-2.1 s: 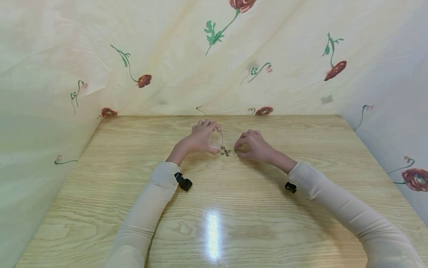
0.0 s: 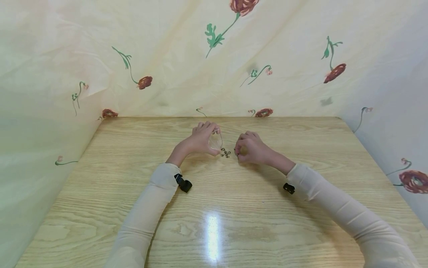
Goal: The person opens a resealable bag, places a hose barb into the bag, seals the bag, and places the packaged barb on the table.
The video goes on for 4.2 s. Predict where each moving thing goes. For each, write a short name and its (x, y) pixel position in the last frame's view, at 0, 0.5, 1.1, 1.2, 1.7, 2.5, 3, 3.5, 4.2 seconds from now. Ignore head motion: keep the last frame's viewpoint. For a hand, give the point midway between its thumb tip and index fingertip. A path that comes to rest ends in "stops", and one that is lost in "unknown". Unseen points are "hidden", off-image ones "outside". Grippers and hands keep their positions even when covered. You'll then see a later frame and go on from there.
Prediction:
small dark metal nut: (237, 155) (236, 151) (235, 145) (235, 143) (232, 135) (226, 131) (224, 132) (221, 134) (220, 136)
right hand: (246, 156) (244, 153) (243, 145) (243, 144) (240, 136) (234, 132) (232, 133) (229, 135) (228, 136)

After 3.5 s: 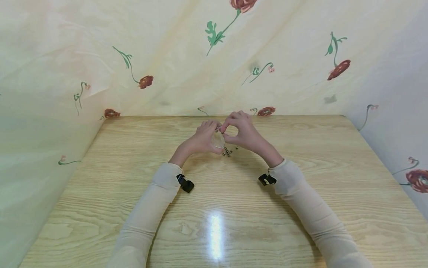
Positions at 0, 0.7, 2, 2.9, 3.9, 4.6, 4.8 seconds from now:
right hand: (230, 134) (229, 136) (229, 136) (238, 138) (246, 145) (245, 149) (245, 150)

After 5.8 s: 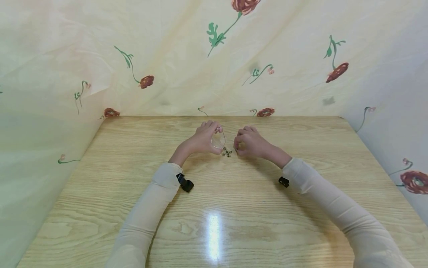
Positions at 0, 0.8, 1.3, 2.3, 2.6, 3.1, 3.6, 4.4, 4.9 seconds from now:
small dark metal nut: (236, 151) hidden hidden (236, 147) (234, 143) (231, 139) (228, 135) (223, 133) (221, 134)
right hand: (245, 151) (246, 151) (246, 151) (244, 146) (242, 144) (240, 139) (237, 135) (231, 133) (230, 135)

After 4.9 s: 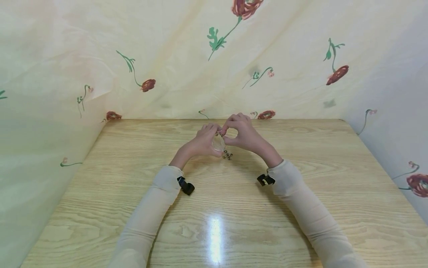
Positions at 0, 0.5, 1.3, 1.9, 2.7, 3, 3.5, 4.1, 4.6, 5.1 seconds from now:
right hand: (231, 137) (230, 138) (229, 138) (229, 137) (243, 136) (249, 137) (251, 141) stops

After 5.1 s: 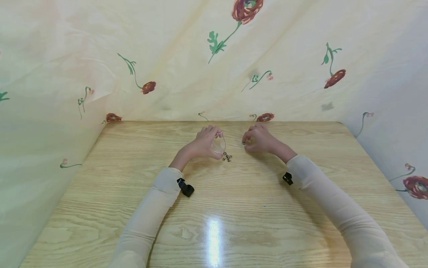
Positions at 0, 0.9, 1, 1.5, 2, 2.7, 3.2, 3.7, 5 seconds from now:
small dark metal nut: (244, 143) (244, 145) (244, 145) (244, 146) (244, 146) (244, 147) (243, 145) (241, 144) (234, 136)
right hand: (252, 145) (252, 147) (252, 147) (252, 148) (252, 148) (252, 148) (252, 146) (250, 145) (241, 137)

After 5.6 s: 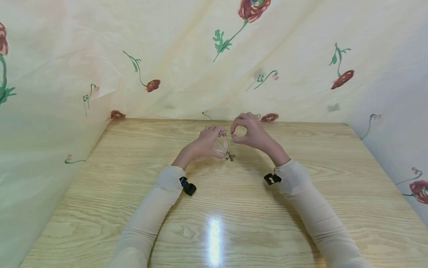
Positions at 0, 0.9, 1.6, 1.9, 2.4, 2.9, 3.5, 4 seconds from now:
right hand: (240, 134) (236, 136) (233, 139) (233, 139) (232, 139) (232, 139) (239, 141) (241, 145)

